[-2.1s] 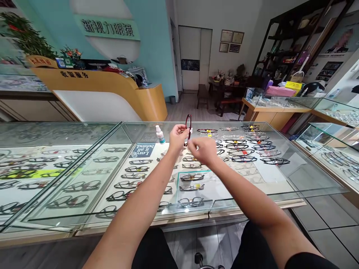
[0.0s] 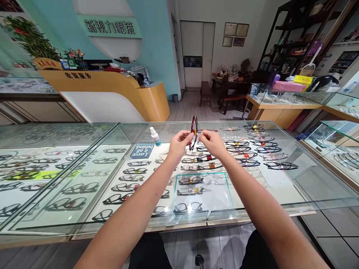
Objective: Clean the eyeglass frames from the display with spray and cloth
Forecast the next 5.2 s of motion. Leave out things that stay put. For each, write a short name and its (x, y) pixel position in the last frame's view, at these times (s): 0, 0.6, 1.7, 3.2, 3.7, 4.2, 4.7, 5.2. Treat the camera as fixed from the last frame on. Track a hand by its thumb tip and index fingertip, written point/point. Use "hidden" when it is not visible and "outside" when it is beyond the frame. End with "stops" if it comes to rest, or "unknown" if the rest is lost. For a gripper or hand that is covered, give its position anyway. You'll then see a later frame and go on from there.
dark red eyeglasses: (194, 133) (194, 133) (192, 131) (194, 131) (190, 129) (194, 130) (201, 126) (204, 126)
left hand: (195, 134)/(192, 135) (195, 134)/(192, 135) (195, 133)/(191, 135) (198, 136)/(193, 136) (194, 132)/(189, 133) (199, 138)/(191, 136) (175, 130)/(159, 123) (168, 135)/(157, 133)
right hand: (200, 137)/(201, 143) (196, 138)/(197, 141) (207, 130)/(209, 127) (208, 136)/(211, 119) (206, 140)/(205, 130) (192, 143)/(191, 137) (198, 133)/(194, 131) (201, 131)/(196, 130)

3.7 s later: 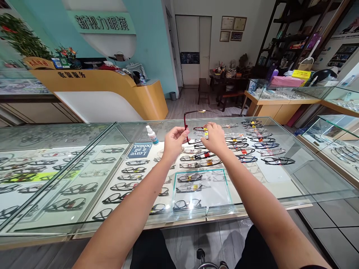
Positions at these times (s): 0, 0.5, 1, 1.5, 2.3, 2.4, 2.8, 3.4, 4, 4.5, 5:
dark red eyeglasses: (187, 126) (191, 128) (198, 124) (200, 123) (200, 122) (198, 123) (191, 128) (190, 131) (198, 125) stops
small white spray bottle with blue liquid: (152, 134) (152, 134) (152, 134) (151, 135) (168, 127) (170, 128) (173, 134) (177, 137) (179, 136) (154, 133) (151, 133)
left hand: (190, 130)/(186, 131) (195, 135)/(188, 134) (171, 128)/(155, 121) (165, 133)/(153, 131) (176, 126)/(174, 128) (178, 129)/(176, 128) (162, 116)/(177, 135) (176, 122)/(182, 139) (179, 125)/(184, 138) (162, 135)/(157, 135) (160, 129)/(148, 121)
right hand: (203, 137)/(202, 128) (189, 141)/(187, 135) (195, 131)/(191, 129) (197, 129)/(193, 128) (198, 127)/(193, 127) (197, 128)/(192, 130) (191, 134)/(187, 140) (188, 133)/(186, 141) (196, 126)/(191, 131) stops

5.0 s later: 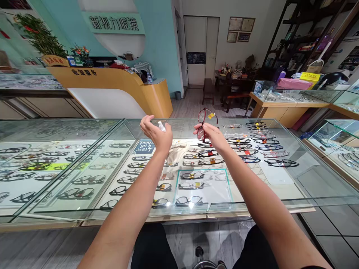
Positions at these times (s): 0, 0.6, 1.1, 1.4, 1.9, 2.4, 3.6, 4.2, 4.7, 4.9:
dark red eyeglasses: (202, 125) (202, 125) (202, 124) (202, 124) (201, 125) (196, 128) (195, 131) stops
cream cleaning cloth: (177, 152) (177, 152) (180, 149) (182, 140) (183, 135) (183, 128) (193, 129) hidden hidden (193, 133)
left hand: (166, 126)/(155, 118) (181, 140)/(180, 141) (177, 147)/(177, 146) (170, 127)/(173, 129) (179, 118)/(175, 123) (180, 118)/(175, 121) (195, 127)/(188, 119) (195, 129)/(190, 133) (196, 127)/(192, 131) (198, 131)/(193, 131)
right hand: (201, 124)/(195, 129) (200, 124)/(195, 129) (201, 124)/(195, 129) (200, 124)/(195, 129) (199, 125)/(194, 130) (194, 129)/(190, 138) (192, 133)/(190, 142) (191, 136)/(190, 143) (193, 134)/(192, 141) (194, 133)/(193, 142)

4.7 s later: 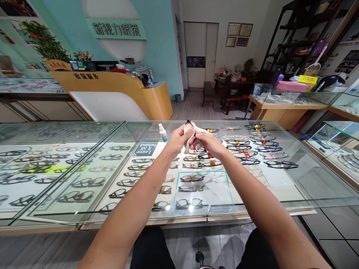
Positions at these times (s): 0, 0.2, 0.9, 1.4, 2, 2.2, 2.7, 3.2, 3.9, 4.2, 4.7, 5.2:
dark red eyeglasses: (194, 134) (195, 134) (195, 136) (199, 135) (195, 135) (196, 135) (196, 134) (195, 134) (203, 125) stops
cream cleaning cloth: (190, 136) (193, 134) (190, 139) (195, 134) (190, 138) (192, 138) (191, 137) (191, 137) (195, 139) (197, 143) (196, 146) (198, 139)
left hand: (196, 129)/(192, 133) (198, 133)/(194, 133) (194, 127)/(189, 134) (197, 133)/(194, 131) (196, 128)/(191, 133) (192, 126)/(192, 133) (199, 134)/(194, 131) (191, 125)/(192, 133) (193, 126)/(198, 126) (198, 129)/(202, 134) (202, 134)/(200, 141) (206, 136)/(206, 133)
right hand: (193, 136)/(192, 143) (195, 135)/(193, 144) (195, 137)/(195, 146) (200, 134)/(198, 143) (195, 136)/(194, 146) (197, 135)/(196, 146) (196, 135)/(195, 146) (194, 134)/(194, 145) (204, 122)/(197, 128) (202, 123)/(193, 126) (201, 125)/(192, 131) (202, 122)/(193, 129)

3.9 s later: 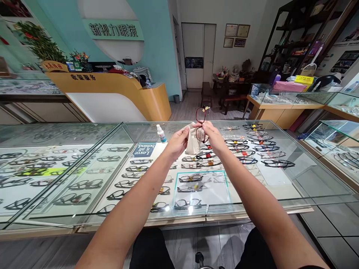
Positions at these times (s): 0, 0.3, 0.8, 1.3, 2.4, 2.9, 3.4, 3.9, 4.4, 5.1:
dark red eyeglasses: (201, 125) (200, 125) (198, 126) (199, 125) (196, 127) (200, 125) (198, 126) (197, 126) (210, 118) (200, 134)
cream cleaning cloth: (193, 140) (195, 143) (194, 146) (196, 140) (193, 145) (194, 143) (195, 143) (194, 142) (180, 132) hidden
left hand: (191, 126)/(196, 126) (195, 129)/(200, 134) (200, 134)/(198, 141) (204, 136)/(203, 134) (196, 129)/(196, 138) (203, 135)/(201, 133) (195, 128)/(198, 133) (197, 129)/(197, 132) (167, 119)/(174, 129) (198, 138)/(188, 118)
right hand: (202, 122)/(194, 129) (200, 124)/(191, 127) (198, 125)/(190, 131) (199, 122)/(191, 130) (194, 126)/(183, 128) (199, 124)/(191, 126) (197, 125)/(189, 129) (194, 126)/(187, 130) (212, 114)/(204, 117) (200, 132)/(202, 144)

